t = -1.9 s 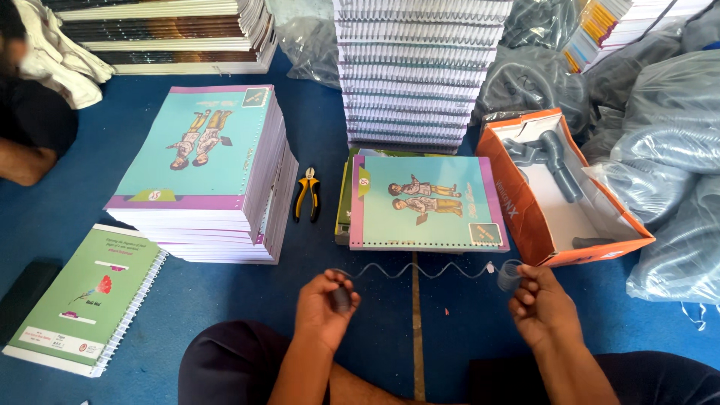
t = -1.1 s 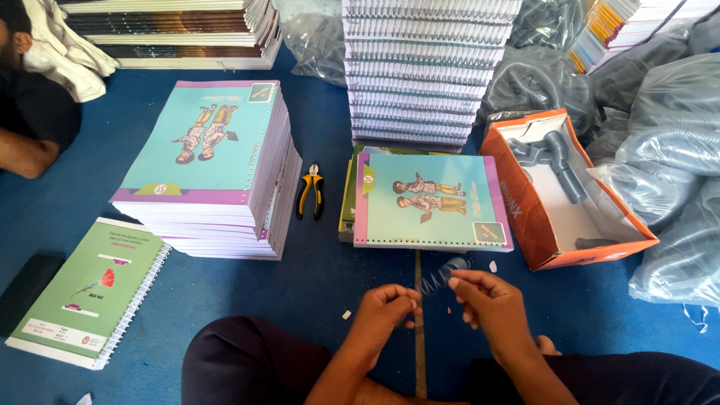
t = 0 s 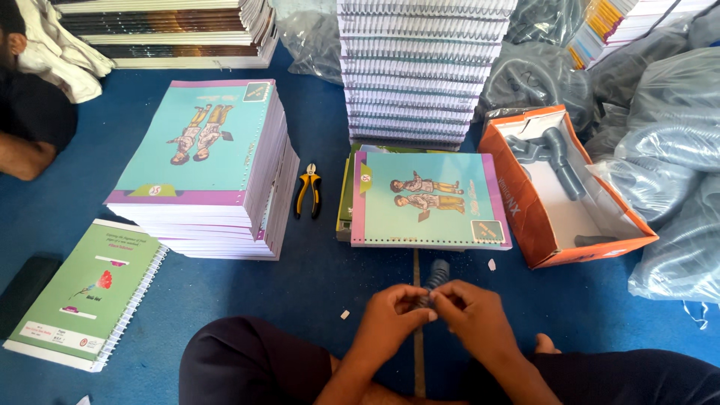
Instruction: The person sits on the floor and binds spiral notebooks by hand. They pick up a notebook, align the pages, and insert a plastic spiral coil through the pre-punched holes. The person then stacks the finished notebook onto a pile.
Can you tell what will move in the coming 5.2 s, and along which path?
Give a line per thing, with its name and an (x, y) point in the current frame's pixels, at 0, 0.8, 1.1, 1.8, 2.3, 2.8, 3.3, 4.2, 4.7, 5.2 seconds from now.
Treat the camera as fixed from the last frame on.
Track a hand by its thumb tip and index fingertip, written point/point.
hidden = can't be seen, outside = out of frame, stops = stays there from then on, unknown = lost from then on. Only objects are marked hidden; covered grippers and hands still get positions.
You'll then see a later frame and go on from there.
grey plastic spiral coil: (432, 287) (443, 300) (443, 297) (416, 260) (430, 265) (424, 279) (415, 305) (425, 293) (444, 275) (416, 255)
left hand: (432, 312)/(428, 294) (409, 309)/(415, 314) (401, 311)/(411, 311) (298, 260)/(294, 254) (361, 271)/(360, 266) (411, 292)/(416, 295) (424, 306)/(420, 302) (428, 306)/(419, 305) (393, 274)/(400, 281) (277, 253)/(289, 257)
right hand: (436, 297)/(434, 297) (490, 268)/(492, 284) (492, 265)/(498, 282) (549, 264)/(549, 270) (504, 266)/(504, 275) (461, 279)/(458, 278) (430, 300)/(427, 301) (441, 290)/(442, 304) (482, 268)/(479, 281) (537, 255)/(534, 263)

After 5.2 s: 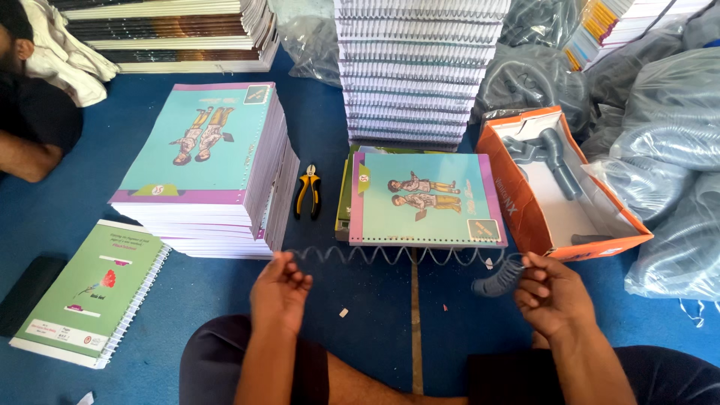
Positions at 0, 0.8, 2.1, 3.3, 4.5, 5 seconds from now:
grey plastic spiral coil: (414, 255) (400, 265) (401, 296) (405, 307) (339, 271) (316, 266)
left hand: (277, 255)/(288, 258) (187, 279)/(198, 268) (371, 272)/(386, 281) (394, 321)/(397, 293) (340, 289)/(339, 269) (335, 255)/(345, 238)
right hand: (534, 255)/(530, 263) (590, 259)/(594, 267) (426, 295)/(424, 302) (429, 289)/(427, 284) (364, 274)/(363, 273) (350, 256)/(347, 260)

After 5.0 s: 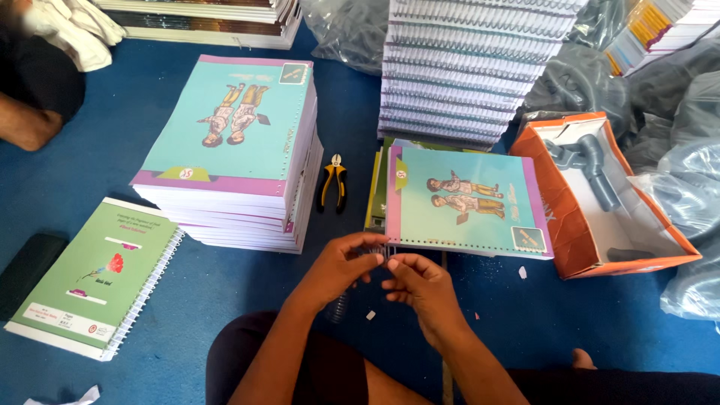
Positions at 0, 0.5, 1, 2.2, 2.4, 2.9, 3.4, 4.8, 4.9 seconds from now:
grey plastic spiral coil: (356, 270) (353, 272) (350, 277) (355, 282) (355, 284) (359, 276) (355, 285) (357, 294) (357, 295)
left hand: (379, 259)/(387, 241) (376, 244)/(380, 237) (375, 241)/(380, 238) (379, 238)/(389, 248) (379, 237)/(388, 252) (374, 234)/(384, 243) (380, 244)/(386, 243) (391, 247)/(395, 256) (391, 245)/(394, 255)
right hand: (393, 261)/(388, 264) (392, 251)/(387, 255) (388, 251)/(386, 256) (392, 244)/(386, 250) (391, 244)/(384, 251) (393, 241)/(393, 245) (387, 234)/(382, 246) (402, 246)/(391, 264) (402, 250)/(391, 264)

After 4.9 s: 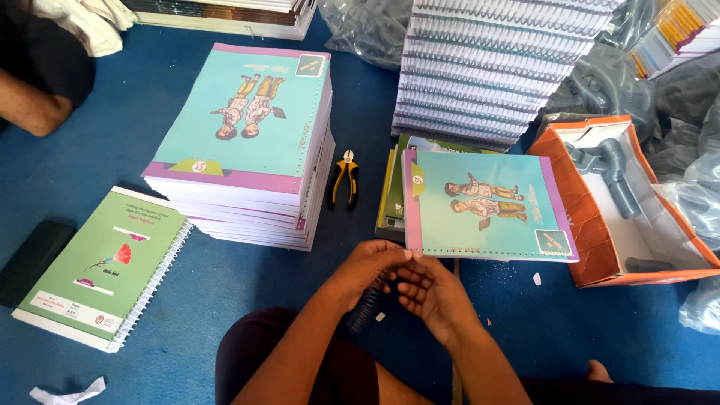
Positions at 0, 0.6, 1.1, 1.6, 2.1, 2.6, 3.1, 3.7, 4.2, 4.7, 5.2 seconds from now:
grey plastic spiral coil: (370, 298) (381, 280) stops

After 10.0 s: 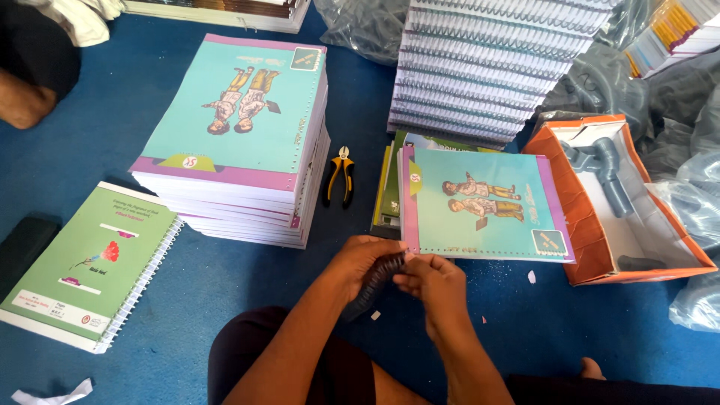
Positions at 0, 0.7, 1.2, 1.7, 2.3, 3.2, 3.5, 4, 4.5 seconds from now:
grey plastic spiral coil: (375, 281) (372, 283) (364, 279) (363, 276) (361, 276) (363, 270) (363, 271) (370, 264) (372, 267)
left hand: (401, 243)/(400, 249) (402, 241)/(401, 251) (396, 255)/(391, 238) (399, 246)/(389, 240) (395, 255)/(388, 231) (396, 254)/(388, 227) (395, 251)/(388, 231) (396, 265)/(392, 228) (397, 258)/(392, 240)

